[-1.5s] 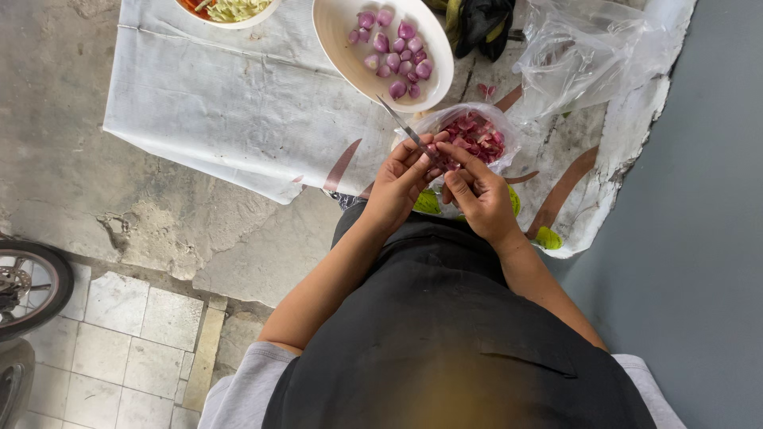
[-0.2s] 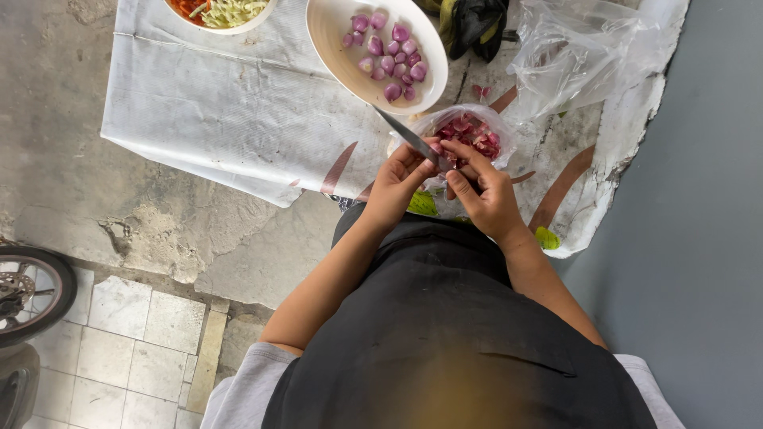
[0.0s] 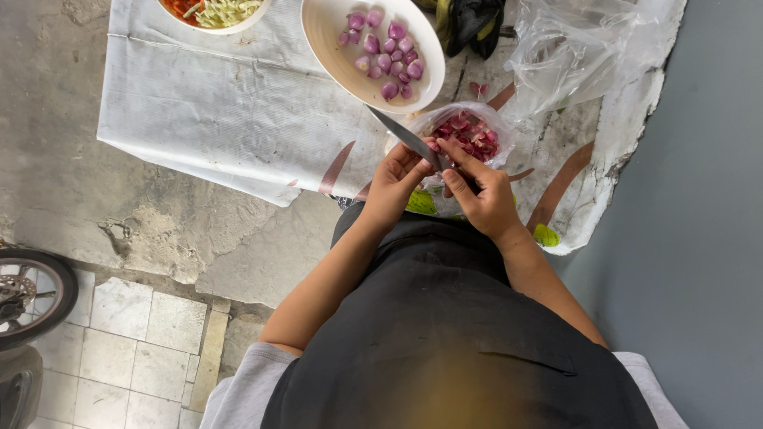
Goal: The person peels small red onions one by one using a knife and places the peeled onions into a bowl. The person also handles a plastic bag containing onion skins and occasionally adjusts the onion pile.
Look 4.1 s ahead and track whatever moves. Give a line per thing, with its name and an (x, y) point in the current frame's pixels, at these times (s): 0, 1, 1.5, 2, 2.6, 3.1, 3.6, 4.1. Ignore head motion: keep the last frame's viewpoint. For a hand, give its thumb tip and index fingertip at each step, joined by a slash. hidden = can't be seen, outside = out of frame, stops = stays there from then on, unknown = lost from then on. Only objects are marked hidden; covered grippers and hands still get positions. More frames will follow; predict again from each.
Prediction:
kitchen knife with wooden handle: (421, 148) (425, 143) (421, 141) (413, 151) (420, 139) (414, 144) (427, 141) (443, 132)
right hand: (443, 174)/(444, 142) (452, 173)/(448, 146) (445, 170)/(439, 150) (441, 176)/(432, 148) (441, 168)/(436, 149) (446, 174)/(435, 146) (446, 166)/(436, 149) (464, 154)/(455, 182)

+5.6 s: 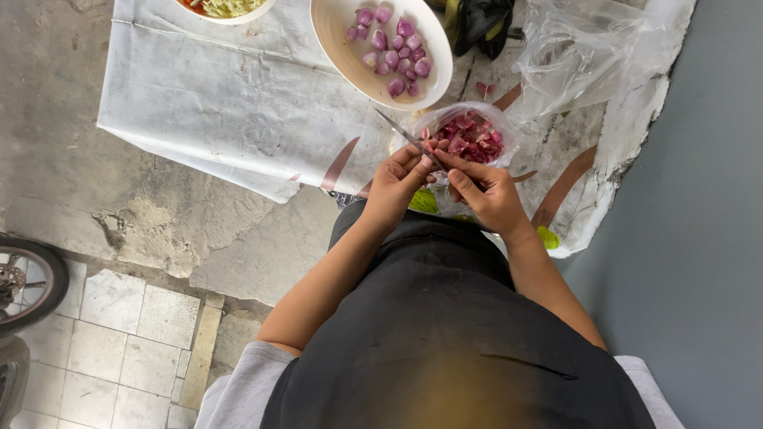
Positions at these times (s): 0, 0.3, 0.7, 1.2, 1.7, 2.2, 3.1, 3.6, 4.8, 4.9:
kitchen knife with wooden handle: (423, 149) (423, 141) (444, 130) (460, 128) (459, 129) (423, 151) (425, 148) (472, 133) (502, 134) (502, 134)
small red onion: (428, 150) (428, 151) (434, 151) (436, 152) (431, 148) (429, 152) (430, 155) (443, 160) stops
left hand: (428, 159)/(438, 146) (428, 157)/(437, 141) (432, 159)/(438, 137) (434, 162)/(439, 134) (425, 157)/(423, 132) (424, 158)/(433, 149) (428, 160)/(434, 147) (436, 165)/(448, 150) (435, 166)/(440, 144) (438, 169)/(435, 139)
right hand: (451, 175)/(439, 155) (450, 170)/(442, 150) (465, 157)/(451, 164) (475, 151)/(458, 141) (472, 152)/(469, 154) (452, 178)/(442, 151) (451, 173)/(445, 152) (457, 165)/(461, 157) (468, 159)/(468, 159) (466, 161)/(466, 161)

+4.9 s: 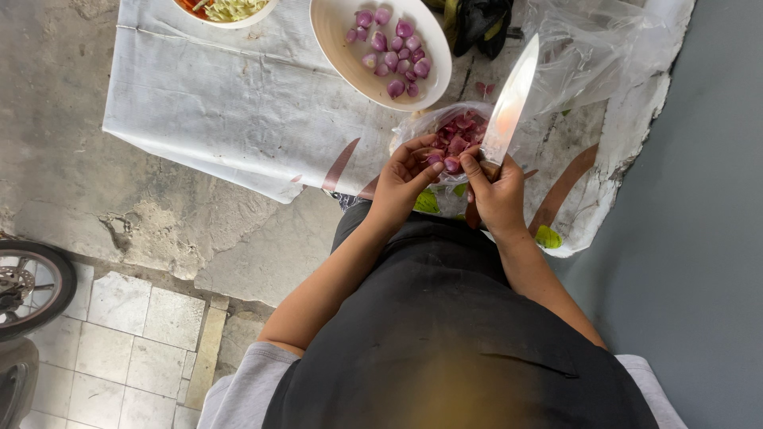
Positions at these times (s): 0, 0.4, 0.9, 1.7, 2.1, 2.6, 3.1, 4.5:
kitchen knife with wooden handle: (501, 131) (521, 126) (481, 137) (489, 149) (494, 152) (505, 149) (428, 166) (506, 164)
small red onion: (436, 160) (433, 159) (436, 160) (446, 175) (446, 182) (434, 185) (438, 171) (435, 113)
left hand: (437, 167)/(435, 138) (433, 165)/(431, 138) (428, 162)/(432, 147) (435, 183)/(435, 163) (443, 186)/(449, 170) (438, 194)/(433, 175) (432, 176)/(441, 158) (435, 128)/(436, 113)
right hand: (465, 158)/(465, 159) (485, 149)/(483, 151) (455, 168)/(457, 150) (465, 177)/(467, 175) (470, 184)/(469, 181) (482, 176)/(486, 159) (443, 195)/(452, 165) (515, 182)/(484, 196)

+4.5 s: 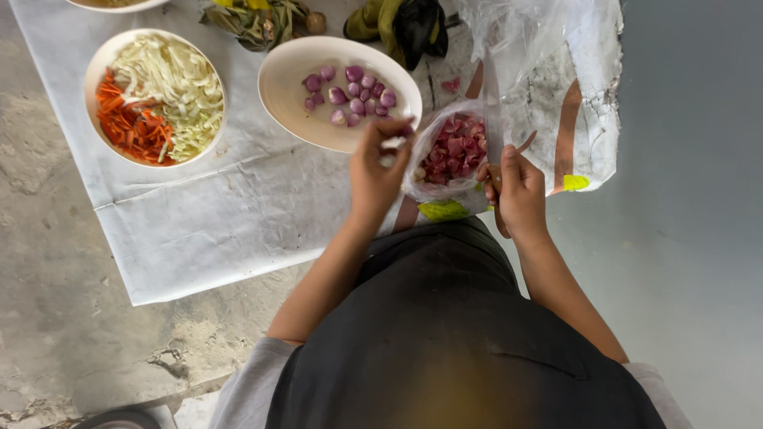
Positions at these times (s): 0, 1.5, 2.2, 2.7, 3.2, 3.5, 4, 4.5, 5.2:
kitchen knife with wooden handle: (494, 137) (514, 138) (496, 139) (487, 141) (498, 137) (511, 129) (493, 125) (444, 151) (445, 151)
small red onion: (405, 129) (474, 162) (460, 165) (457, 168) (456, 161) (454, 155) (451, 156) (451, 168) (451, 166)
left hand: (412, 140)/(406, 128) (467, 174)/(480, 150) (461, 172)/(463, 152) (456, 172)/(467, 155) (454, 169)/(458, 153) (447, 162)/(457, 143) (446, 162)/(454, 142) (448, 171)/(451, 139) (449, 167)/(447, 139)
right hand: (510, 149)/(489, 174) (473, 167)/(475, 165) (473, 163)/(476, 164) (471, 169)/(470, 162) (471, 166)/(470, 165) (482, 156)/(480, 154) (470, 155)/(478, 137) (464, 176)/(460, 149) (464, 176)/(457, 153)

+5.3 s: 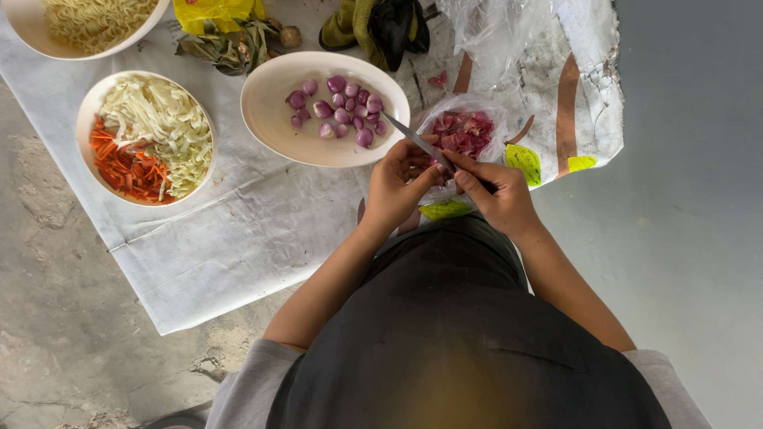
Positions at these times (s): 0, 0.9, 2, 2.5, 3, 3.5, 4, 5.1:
kitchen knife with wooden handle: (433, 153) (429, 153) (440, 161) (448, 144) (452, 138) (434, 158) (442, 155) (456, 136)
small red onion: (441, 167) (436, 159) (440, 157) (440, 156) (433, 150) (437, 152) (429, 152) (434, 157)
left hand: (438, 170)/(434, 139) (432, 169)/(423, 136) (434, 171)/(428, 147) (430, 161)/(440, 146) stops
right hand: (456, 177)/(450, 153) (448, 177)/(444, 153) (459, 182)/(454, 149) (470, 170)/(455, 154) (471, 161)/(472, 156) (454, 184)/(455, 147) (455, 171)/(446, 152) (478, 154)/(459, 177)

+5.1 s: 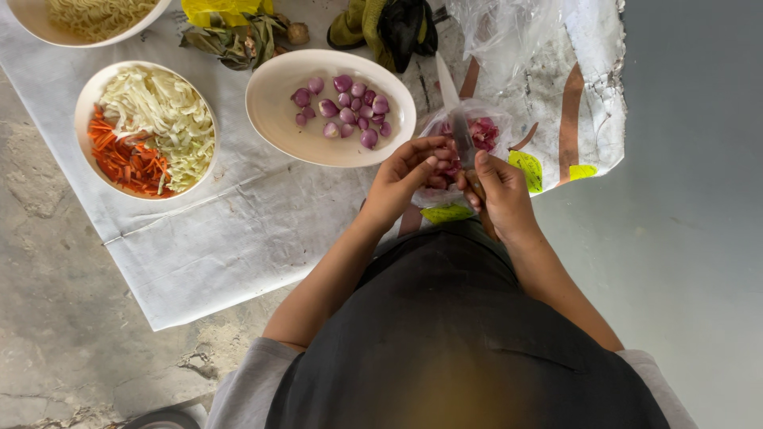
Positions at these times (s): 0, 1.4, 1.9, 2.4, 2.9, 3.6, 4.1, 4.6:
kitchen knife with wooden handle: (463, 136) (502, 139) (506, 145) (508, 143) (495, 146) (476, 122) (513, 107) (491, 101)
small red onion: (439, 156) hidden (288, 102) stops
clear plastic bag of onion skins: (463, 145) (463, 145) (463, 145) (485, 165) (486, 167) (469, 164) (449, 166) (469, 151)
left hand: (432, 161)/(444, 140) (379, 128)/(377, 111) (454, 166)/(479, 138) (449, 144)/(463, 132) (462, 131)/(470, 126) (439, 150)/(458, 112) (441, 143)/(457, 102) (428, 157)/(440, 128)
right hand: (484, 155)/(464, 177) (517, 153)/(498, 147) (488, 174)/(507, 146) (491, 165)/(511, 140) (480, 177)/(499, 144) (463, 154)/(497, 101) (489, 142)/(506, 109) (479, 134)/(482, 105)

